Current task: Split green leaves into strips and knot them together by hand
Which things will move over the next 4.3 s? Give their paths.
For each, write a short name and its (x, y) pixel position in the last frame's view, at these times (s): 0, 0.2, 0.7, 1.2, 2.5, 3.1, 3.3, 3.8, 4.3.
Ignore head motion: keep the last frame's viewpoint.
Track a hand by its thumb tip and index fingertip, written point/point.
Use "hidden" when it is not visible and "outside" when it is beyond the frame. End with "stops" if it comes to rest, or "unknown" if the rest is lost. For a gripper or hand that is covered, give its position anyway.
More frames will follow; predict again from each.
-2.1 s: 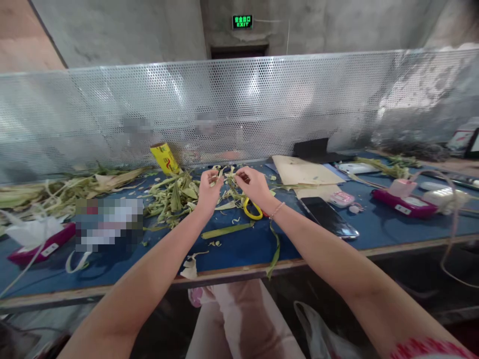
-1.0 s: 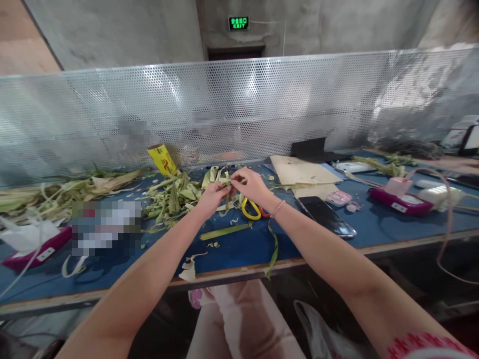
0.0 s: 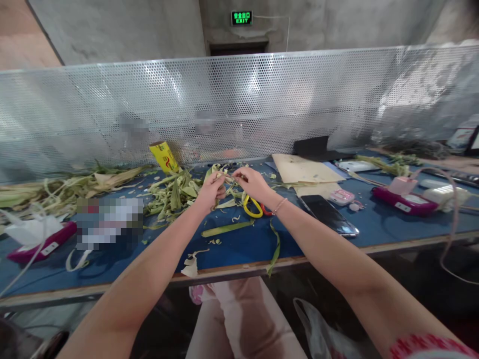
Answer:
knotted bunch of green leaf strips: (227, 181) (228, 183) (233, 186) (236, 186) (235, 186) (233, 184) stops
left hand: (230, 175)/(226, 177) (229, 175)/(226, 178) (236, 183)/(232, 180) (237, 187)/(235, 183) (235, 183)/(233, 183) (236, 183)/(232, 182) (236, 181)/(231, 183) (235, 182)/(230, 183) (231, 185)/(229, 183)

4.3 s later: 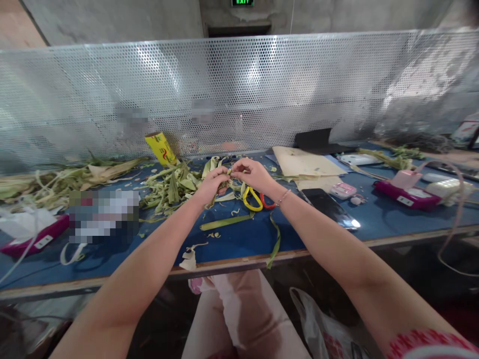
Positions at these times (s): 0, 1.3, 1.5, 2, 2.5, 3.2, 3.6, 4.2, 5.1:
knotted bunch of green leaf strips: (230, 177) (232, 179) (232, 180) (232, 179) (233, 180) (233, 179) (236, 179) (238, 173) (229, 167)
left hand: (230, 178)/(228, 176) (234, 177)/(232, 175) (234, 177)/(232, 176) (232, 175)/(229, 173) (235, 174)/(230, 173) (227, 172)/(227, 171) (232, 177)/(228, 173) (235, 175)/(226, 170) (231, 168)/(229, 173)

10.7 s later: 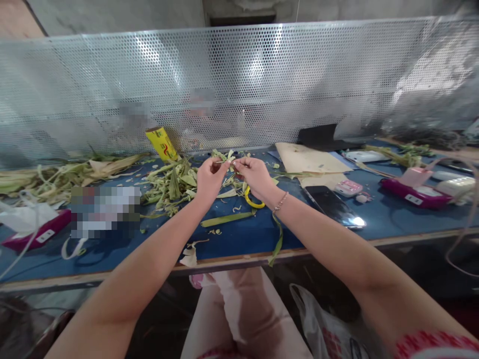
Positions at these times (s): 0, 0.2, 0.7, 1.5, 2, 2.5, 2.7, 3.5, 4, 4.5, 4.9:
left hand: (228, 162)/(223, 164) (227, 164)/(220, 163) (230, 166)/(233, 166) (231, 166)/(233, 169) (227, 165)/(228, 170) (224, 164)/(226, 168) stops

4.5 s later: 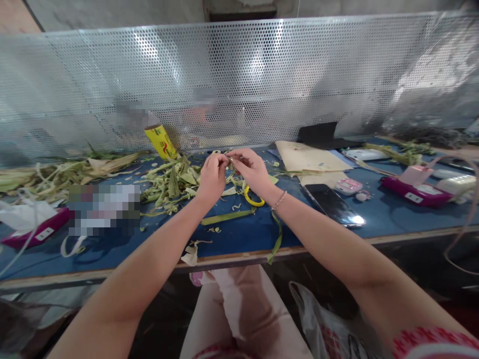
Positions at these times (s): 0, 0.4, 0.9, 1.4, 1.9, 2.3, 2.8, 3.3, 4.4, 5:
left hand: (224, 162)/(226, 165) (223, 161)/(225, 163) (222, 158)/(223, 160) (223, 157)/(223, 161) (224, 158)/(224, 160) (226, 160)/(227, 158) (224, 162)/(225, 165) (222, 154)/(221, 163) (224, 160)/(224, 168) (238, 167)/(237, 166)
right hand: (232, 160)/(228, 158) (234, 161)/(229, 161) (234, 162)/(229, 156) (236, 163)/(231, 164) (235, 164)/(230, 163) (235, 162)/(232, 163) (233, 162)/(232, 164) (235, 164)/(232, 163) (233, 160)/(234, 164) (238, 153)/(241, 157)

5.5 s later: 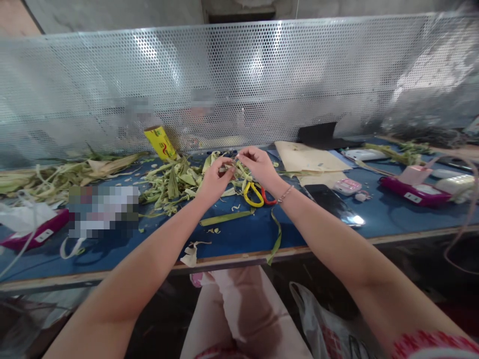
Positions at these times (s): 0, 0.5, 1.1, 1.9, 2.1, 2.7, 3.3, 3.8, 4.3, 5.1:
left hand: (234, 168)/(234, 163) (233, 167)/(232, 170) (232, 170)/(229, 168) (228, 166)/(228, 171) (229, 167)/(230, 171) stops
right hand: (238, 156)/(238, 160) (235, 162)/(233, 163) (236, 161)/(234, 164) (234, 163)/(236, 167) (231, 166)/(236, 169) (230, 167)/(238, 174) (234, 168)/(236, 173) stops

